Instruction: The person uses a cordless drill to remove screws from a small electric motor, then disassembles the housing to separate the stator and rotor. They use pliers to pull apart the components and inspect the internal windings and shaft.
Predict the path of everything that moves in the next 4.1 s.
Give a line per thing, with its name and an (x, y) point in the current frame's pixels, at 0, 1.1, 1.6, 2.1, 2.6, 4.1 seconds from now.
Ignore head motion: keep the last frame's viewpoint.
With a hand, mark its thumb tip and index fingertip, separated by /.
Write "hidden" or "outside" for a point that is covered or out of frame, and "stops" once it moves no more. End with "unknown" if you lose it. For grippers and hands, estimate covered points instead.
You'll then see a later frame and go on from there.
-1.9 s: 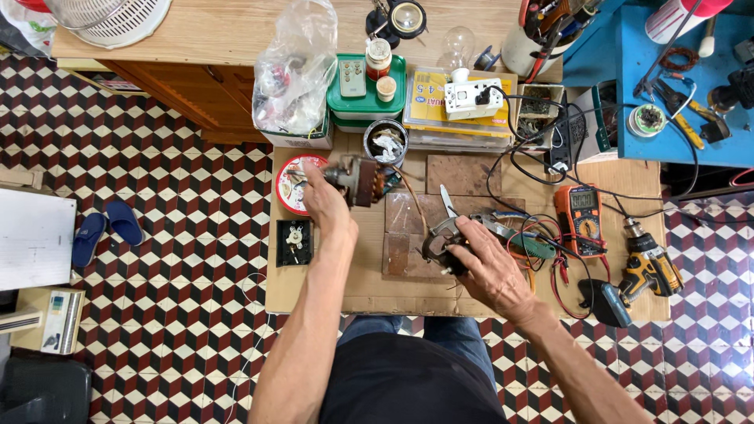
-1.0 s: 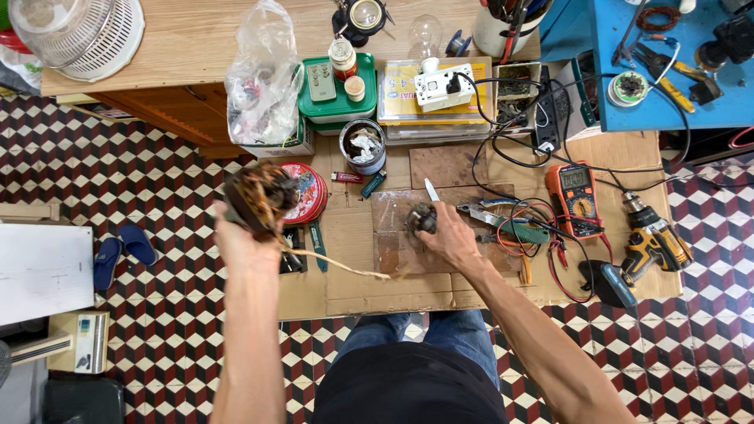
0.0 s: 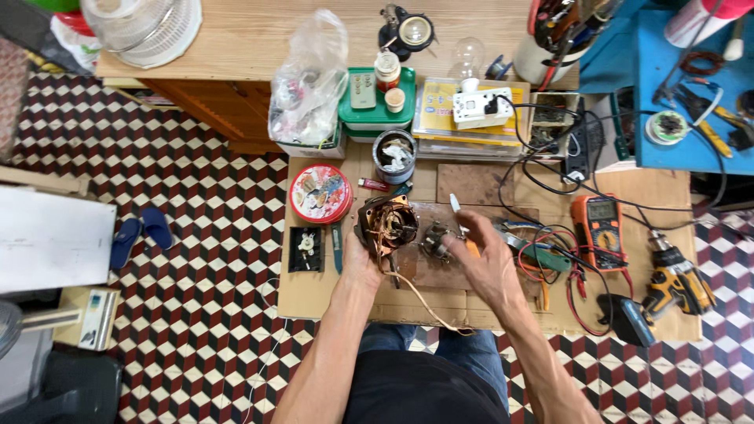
motor stator with copper windings and lead wire: (388, 225) (455, 237) (467, 247) (469, 239) (458, 247) (425, 231)
rotor with shaft and metal front housing: (370, 218) (439, 215) (467, 221) (482, 209) (473, 214) (420, 205)
knife with orange handle: (463, 228) hidden hidden hidden hidden (512, 240)
left hand: (356, 209)/(378, 206) (411, 182)/(443, 199) (402, 174)/(433, 175) (429, 283)/(431, 265) (452, 234)/(457, 219) (394, 221)/(422, 214)
right hand: (447, 243)/(458, 215) (439, 254)/(476, 215) (468, 255)/(484, 227) (479, 235)/(482, 228) (469, 239)/(467, 228) (550, 266)/(537, 236)

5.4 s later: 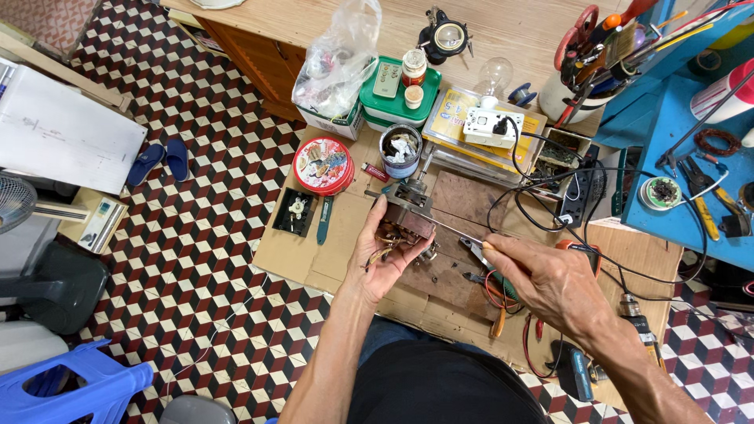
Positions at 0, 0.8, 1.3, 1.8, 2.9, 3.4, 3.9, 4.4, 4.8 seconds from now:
motor stator with copper windings and lead wire: (404, 226) (406, 221) (393, 223) (398, 224) (407, 231) (424, 246) (450, 246) (452, 246) (436, 240)
rotor with shaft and metal front housing: (411, 196) (408, 194) (396, 197) (401, 198) (414, 204) (449, 230) (478, 239) (480, 238) (464, 229)
knife with orange handle: (469, 237) (506, 217) (467, 246) (468, 245) (498, 244) hidden hidden hidden (484, 261)
left hand: (380, 200)/(409, 202) (375, 201)/(408, 201) (361, 206)/(398, 203) (368, 207)/(404, 208) (387, 213)/(409, 214) (438, 256)/(417, 229) (481, 270)/(442, 227) (483, 268)/(449, 225) (466, 261)/(429, 223)
right hand: (492, 261)/(489, 240) (516, 246)/(510, 249) (492, 273)/(488, 249) (492, 268)/(488, 244) (522, 267)/(525, 267) (467, 233)/(454, 216) (493, 224)/(473, 219) (499, 223)/(484, 219) (535, 223)/(501, 207)

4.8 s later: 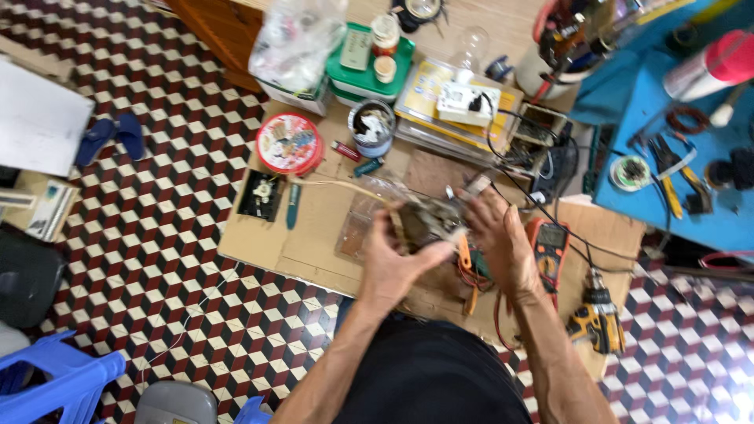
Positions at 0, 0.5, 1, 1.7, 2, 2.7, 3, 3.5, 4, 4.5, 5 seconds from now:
motor stator with copper windings and lead wire: (415, 228) (379, 226) (396, 218) (391, 221) (393, 223) (394, 220) (396, 215) (393, 213) (391, 213) (396, 209) (399, 214)
rotor with shaft and metal front housing: (444, 217) (402, 208) (414, 196) (407, 198) (408, 197) (410, 194) (409, 188) (408, 186) (404, 180) (409, 180) (416, 190)
knife with orange handle: (464, 250) (466, 223) (479, 267) (443, 240) (442, 240) (446, 239) (443, 237) (448, 236) (436, 224) (439, 221) (500, 223)
left hand: (446, 251)/(408, 209) (413, 243)/(370, 204) (425, 233)/(379, 195) (421, 230)/(374, 193) (425, 232)/(379, 191) (424, 231)/(380, 196) (423, 225)/(383, 189) (421, 219)/(380, 189) (420, 215)/(380, 185) (420, 218)/(383, 184) (430, 225)/(388, 196)
right hand: (516, 208)/(481, 190) (461, 238)/(479, 233) (496, 291)/(499, 264) (461, 267)/(457, 239) (458, 267)/(456, 240) (457, 262)/(461, 242) (459, 265)/(458, 239) (460, 261)/(464, 230) (443, 241)/(465, 254) (444, 234)/(459, 265) (498, 259)/(497, 286)

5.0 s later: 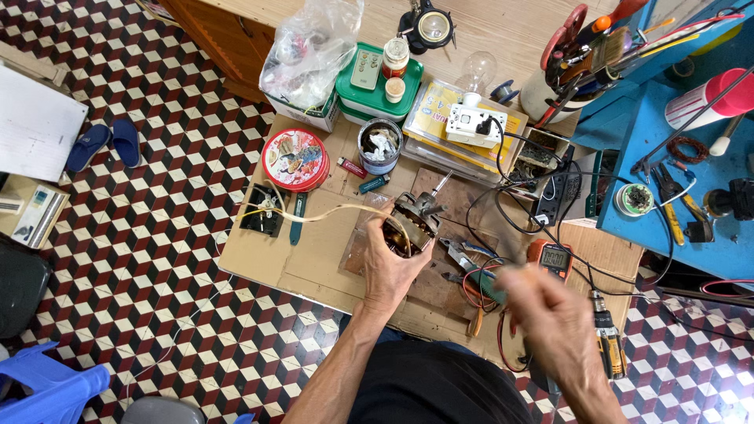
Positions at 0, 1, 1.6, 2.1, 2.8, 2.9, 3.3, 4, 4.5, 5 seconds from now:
motor stator with copper windings and lead wire: (404, 232) (413, 250) (413, 252) (385, 264) (350, 278) (351, 279) (354, 280) (352, 252) (345, 246) (365, 244)
rotor with shaft and metal front housing: (422, 208) (470, 256) (473, 252) (502, 234) (488, 242) (486, 243) (513, 257) (471, 248) (447, 247) (433, 274)
knife with orange handle: (509, 245) (524, 264) stops
left hand: (435, 244)/(393, 214) (442, 272)/(407, 228) (437, 270)/(410, 230) (400, 274)/(376, 242) (347, 269)/(352, 258) (346, 269)/(352, 259) (347, 270)/(355, 262) (320, 247)/(350, 241) (310, 251)/(349, 237) (331, 249)/(363, 235)
right hand: (508, 281)/(505, 307) (455, 244)/(442, 212) (471, 221)/(458, 202) (520, 204)/(489, 203) (488, 217)/(470, 211) (486, 220)/(469, 212) (513, 233)/(471, 215) (479, 220)/(471, 229) (445, 218)/(467, 237) (446, 237)/(460, 244)

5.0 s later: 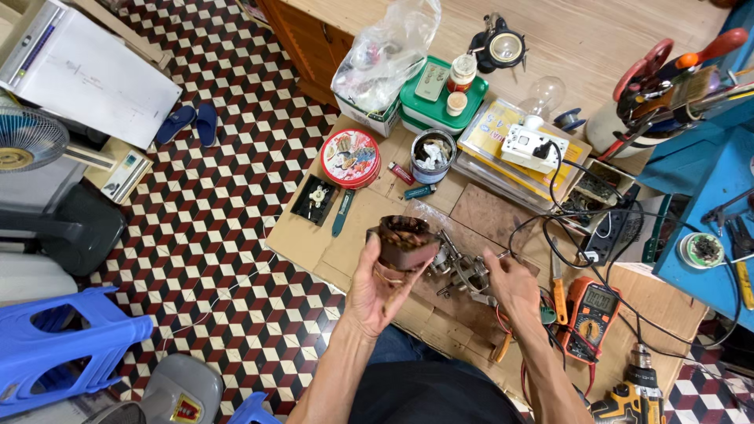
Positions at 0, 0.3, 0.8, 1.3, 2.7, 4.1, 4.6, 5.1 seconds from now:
motor stator with copper windings and lead wire: (405, 241) (431, 244) (487, 251) (515, 264) (485, 237) (461, 339) (450, 272) (442, 286)
left hand: (373, 239)/(404, 233) (402, 254)/(430, 221) (450, 278)/(496, 200) (471, 281)/(481, 241) (451, 209)/(484, 222) (430, 298)/(454, 308) (436, 282)/(447, 267) (429, 307)/(435, 294)
right hand: (485, 251)/(499, 263) (432, 298)/(470, 235) (452, 290)/(523, 241) (478, 295)/(569, 267) (452, 297)/(511, 274) (482, 376)/(460, 291) (470, 359)/(468, 345) (458, 318)/(455, 306)

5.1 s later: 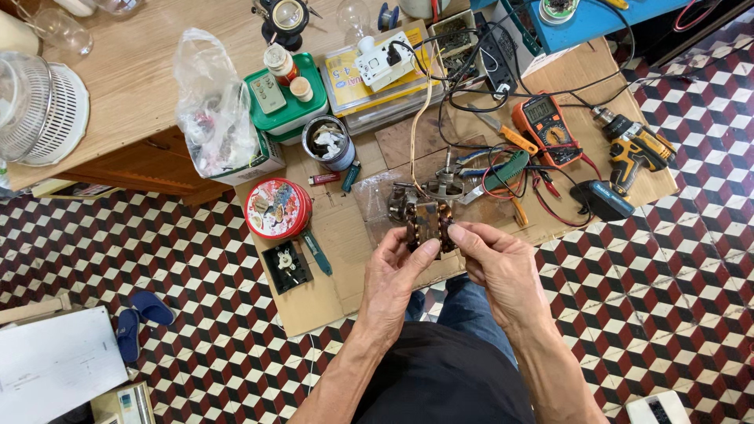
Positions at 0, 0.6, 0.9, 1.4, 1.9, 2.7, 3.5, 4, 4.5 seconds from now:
motor stator with copper windings and lead wire: (428, 225) (430, 227) (433, 228) (432, 230) (434, 228) (413, 222) (416, 219) (443, 216) (443, 220)
left hand: (433, 248)/(430, 235) (434, 251)/(430, 233) (437, 253)/(432, 234) (439, 254)/(433, 234) (443, 256)/(427, 236) (403, 234)/(409, 223) (400, 231)/(408, 223) (401, 238)/(404, 214) (418, 247)/(411, 211)
right hand: (461, 232)/(451, 227) (467, 226)/(460, 245) (467, 228)/(459, 235) (465, 227)/(463, 238) (479, 225)/(469, 241) (452, 248)/(438, 228) (433, 248)/(418, 224) (416, 251)/(464, 202) (423, 248)/(485, 206)

